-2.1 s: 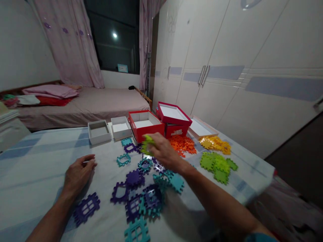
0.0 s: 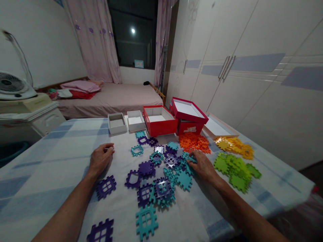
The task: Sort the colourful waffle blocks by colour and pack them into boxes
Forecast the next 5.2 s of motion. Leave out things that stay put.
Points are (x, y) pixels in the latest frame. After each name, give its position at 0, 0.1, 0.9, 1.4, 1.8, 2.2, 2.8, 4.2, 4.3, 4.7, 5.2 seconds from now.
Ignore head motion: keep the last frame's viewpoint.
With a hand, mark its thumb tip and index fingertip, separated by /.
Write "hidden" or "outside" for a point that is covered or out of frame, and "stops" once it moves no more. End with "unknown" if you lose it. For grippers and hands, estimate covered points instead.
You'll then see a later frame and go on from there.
bunch of teal waffle blocks: (190, 160) (190, 160) (192, 171) (186, 185) (183, 172) (189, 176) (172, 173) (197, 163) (209, 168) (208, 180) (210, 181)
purple window waffle block: (171, 161) (171, 161) (171, 161) (171, 161) (171, 161) (183, 184) (177, 191) stops
right hand: (188, 160)/(189, 157) (189, 160)/(190, 157) (193, 174)/(192, 165) (185, 193)/(184, 181) (182, 179)/(178, 158) (185, 181)/(186, 172) (171, 182)/(172, 171) (194, 169)/(196, 160) (204, 170)/(207, 162) (211, 168)/(212, 162) (199, 189)/(198, 174)

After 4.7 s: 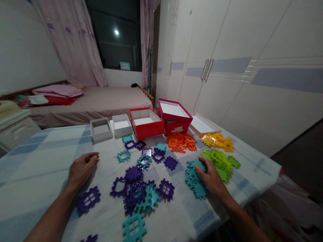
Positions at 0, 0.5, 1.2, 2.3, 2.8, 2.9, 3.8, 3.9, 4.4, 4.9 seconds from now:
bunch of teal waffle blocks: (149, 198) (149, 198) (149, 198) (143, 180) (151, 180) (151, 179) (153, 181) (154, 181) (148, 199) (148, 201)
teal window waffle block: (134, 227) (134, 227) (134, 227) (134, 227) (134, 227) (134, 227) (134, 227) (134, 227) (126, 219) (131, 215)
purple window waffle block: (88, 200) (88, 200) (88, 200) (88, 200) (88, 200) (88, 200) (89, 198) (88, 197) (119, 187) (125, 185)
left hand: (97, 156)/(99, 154) (97, 153)/(100, 150) outside/(126, 195) (107, 159)/(109, 156) (110, 160)/(113, 156) (108, 159)/(110, 156) (100, 200)/(99, 183) (95, 201)/(97, 185) (125, 195)/(128, 171) (132, 201)/(131, 170)
right hand: (196, 165)/(198, 158) (186, 186)/(184, 172) (174, 207)/(168, 189) (140, 193)/(138, 172) (152, 180)/(147, 168) (146, 183)/(146, 171) (156, 181)/(156, 178) (157, 181)/(156, 178) (153, 198)/(147, 187) (151, 203)/(149, 195)

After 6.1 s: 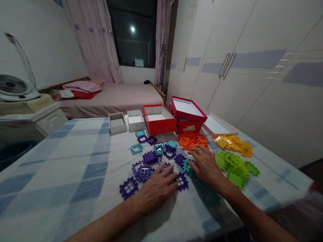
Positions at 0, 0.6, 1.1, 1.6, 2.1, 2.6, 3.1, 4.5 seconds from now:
solid teal waffle block: (140, 133) (140, 133) (140, 133) (141, 133) (142, 135) (139, 141) (185, 155) hidden
small bunch of teal waffle blocks: (173, 144) (169, 142) (169, 140) (159, 151) (159, 151) (170, 149) (207, 159) hidden
left hand: (175, 190)/(180, 187) (137, 152)/(140, 148) (137, 152)/(137, 146) (142, 141)/(141, 134) (143, 137)/(142, 131) (144, 145)/(141, 134) (189, 164)/(189, 148) (129, 146)/(131, 141)
right hand: (190, 161)/(188, 155) (172, 145)/(167, 140) (168, 144)/(166, 133) (163, 154)/(156, 144) (163, 155)/(156, 146) (173, 155)/(166, 141) (205, 163)/(199, 149) (142, 157)/(140, 146)

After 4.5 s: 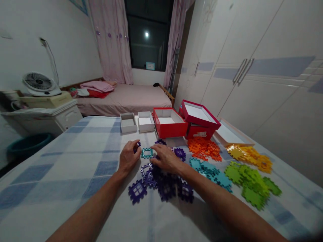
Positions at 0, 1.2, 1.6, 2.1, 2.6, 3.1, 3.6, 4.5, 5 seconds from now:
pile of purple waffle blocks: (161, 177) (165, 174) (159, 176) (164, 169) (158, 165) (159, 164) (156, 167) (150, 164) (150, 164)
left hand: (139, 147)/(141, 142) (154, 162)/(154, 154) (148, 195)/(152, 161) (154, 189)/(156, 161) (187, 184)/(189, 168) (170, 174)/(169, 157) (153, 188)/(150, 158) (200, 167)/(201, 162) (195, 168)/(195, 160)
right hand: (152, 160)/(150, 148) (182, 217)/(179, 193) (193, 182)/(188, 174) (183, 176)/(178, 169) (195, 176)/(189, 169) (186, 167)/(184, 158) (156, 148)/(161, 144) (253, 154)/(261, 149) unknown

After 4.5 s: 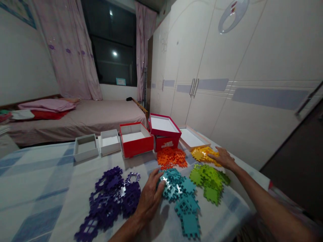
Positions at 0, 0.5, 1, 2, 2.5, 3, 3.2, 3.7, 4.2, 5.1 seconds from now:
yellow frame waffle blocks: (214, 156) (213, 152) (213, 148) (193, 143) (193, 143) (193, 143) (193, 143) (193, 143) hidden hidden
bunch of yellow waffle blocks: (204, 155) (204, 155) (204, 155) (198, 151) (195, 150) (195, 149) (198, 150) (204, 151) (192, 137) (188, 137)
left hand: (163, 181)/(165, 174) (160, 183)/(161, 174) (160, 185)/(161, 175) (160, 186)/(160, 176) (158, 187)/(160, 177) stops

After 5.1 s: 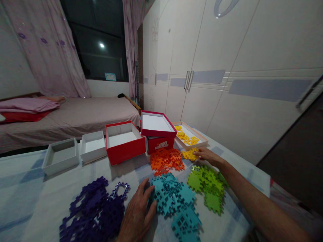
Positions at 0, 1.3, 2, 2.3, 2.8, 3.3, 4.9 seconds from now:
magenta box lid: (157, 124) (157, 124) (185, 112) (186, 121) (189, 132) (203, 134) (188, 132)
right hand: (194, 153)/(193, 156) (180, 129)/(182, 121) (194, 117)/(196, 117) unknown

